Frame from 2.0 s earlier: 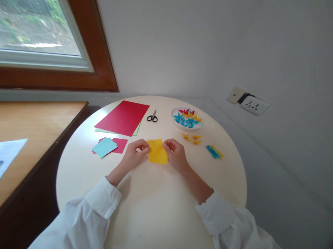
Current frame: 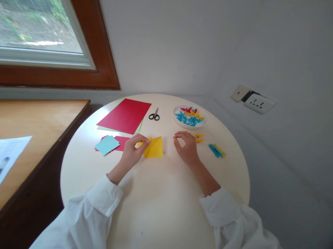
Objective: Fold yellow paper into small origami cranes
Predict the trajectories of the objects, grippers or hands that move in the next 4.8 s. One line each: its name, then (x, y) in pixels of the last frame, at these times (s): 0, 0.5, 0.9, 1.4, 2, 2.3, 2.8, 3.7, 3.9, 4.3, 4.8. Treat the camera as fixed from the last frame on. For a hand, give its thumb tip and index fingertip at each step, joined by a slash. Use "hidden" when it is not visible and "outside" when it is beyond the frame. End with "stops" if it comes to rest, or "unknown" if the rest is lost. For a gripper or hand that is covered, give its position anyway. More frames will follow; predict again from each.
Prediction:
yellow origami paper: (155, 148) (157, 152) (154, 156) (160, 149) (159, 152) (157, 150) (155, 145) (163, 145) (163, 147) (163, 143) (161, 145)
left hand: (149, 141)/(149, 145) (154, 146)/(155, 146) (153, 150)/(154, 152) (142, 140)/(143, 141) (154, 148)/(155, 150) (151, 143)/(151, 146) (150, 140)/(149, 143) (160, 157)/(159, 137) (159, 155)/(159, 139) (155, 148)/(158, 143) (155, 150)/(158, 149)
right hand: (175, 138)/(173, 139) (163, 146)/(162, 148) (160, 149)/(158, 154) (170, 142)/(168, 145) (163, 146)/(161, 147) (170, 142)/(168, 143) (159, 148)/(164, 140) (173, 139)/(176, 134) (170, 141)/(171, 137) (171, 137)/(168, 135) (166, 143)/(165, 144)

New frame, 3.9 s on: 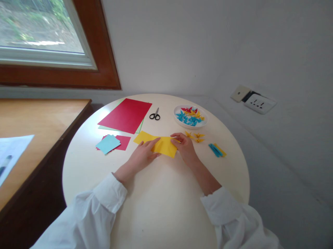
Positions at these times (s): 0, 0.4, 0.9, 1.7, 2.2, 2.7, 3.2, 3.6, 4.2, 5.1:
yellow origami paper: (163, 146) (163, 142) (161, 144) (163, 149) (166, 151) (166, 151) (167, 152) (168, 151) (170, 151) (175, 145)
left hand: (159, 154)/(160, 139) (155, 148)/(159, 143) (156, 149)/(159, 148) (145, 143)/(147, 137) (159, 155)/(159, 144) (159, 155)/(160, 144) (159, 155)/(160, 144) (159, 155)/(160, 144) (159, 155)/(160, 144) (157, 149)/(156, 141)
right hand: (171, 140)/(171, 137) (172, 136)/(168, 135) (167, 142)/(165, 143) (170, 140)/(172, 145) (172, 143)/(174, 148) (172, 142)/(174, 148) (173, 143)/(174, 149) (173, 144)/(175, 150) (175, 147)/(178, 152) (180, 142)/(183, 148)

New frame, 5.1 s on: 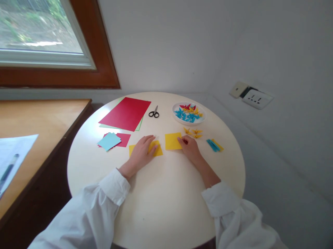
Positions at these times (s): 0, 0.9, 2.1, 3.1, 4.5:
yellow origami paper: (173, 141) (174, 140) (174, 140) (165, 144) (165, 147)
yellow paper strip: (145, 149) (147, 150) (131, 121) stops
left hand: (156, 146)/(155, 137) (154, 153)/(152, 142) (139, 121)/(139, 116) (156, 146)/(160, 147) (159, 156)/(163, 157)
right hand: (178, 138)/(182, 144) (180, 137)/(185, 144) (179, 136)/(184, 144) (171, 145)/(169, 147) (169, 144)/(167, 145)

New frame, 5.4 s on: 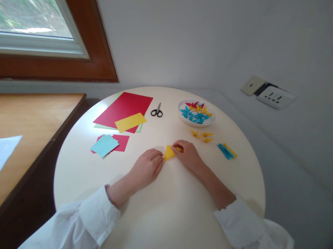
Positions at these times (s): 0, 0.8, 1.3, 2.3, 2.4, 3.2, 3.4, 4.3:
left hand: (164, 160)/(165, 162) (182, 189)/(182, 169) (182, 191)/(182, 171) (181, 191)/(180, 172) (181, 192)/(181, 173) (181, 193)/(181, 173) (180, 189)/(181, 170) (178, 174)/(173, 157)

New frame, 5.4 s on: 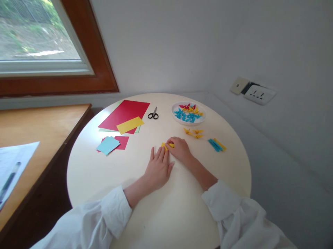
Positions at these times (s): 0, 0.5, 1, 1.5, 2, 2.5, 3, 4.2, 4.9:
left hand: (173, 162)/(168, 150) (173, 163)/(169, 150) (172, 163)/(169, 151) (172, 163)/(169, 151) (165, 167)/(163, 156) (164, 167)/(161, 156) (164, 167)/(161, 156) (162, 156)/(162, 149) (161, 155)/(162, 153)
right hand: (167, 144)/(167, 146) (171, 146)/(172, 141) (178, 143)/(174, 141) (174, 155)/(165, 151) (172, 156)/(164, 152) (180, 154)/(172, 148) (181, 153)/(173, 149) (173, 150)/(172, 148) (171, 154)/(168, 146)

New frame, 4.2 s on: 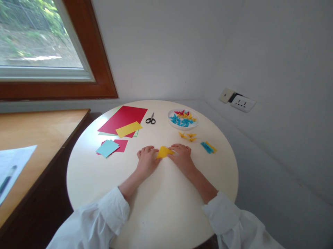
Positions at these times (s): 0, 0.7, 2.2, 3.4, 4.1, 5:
yellow origami paper: (164, 152) (166, 153) (162, 155) (162, 155) (161, 153) (155, 139)
left hand: (159, 158)/(159, 152) (159, 157)/(159, 155) (158, 160)/(157, 156) (155, 157)/(156, 157) (159, 156)/(157, 155) (153, 139)/(153, 141)
right hand: (170, 152)/(168, 150) (167, 156)/(165, 148) (171, 153)/(167, 150) (167, 157)/(169, 158) (163, 155)/(168, 149) (153, 142)/(159, 137)

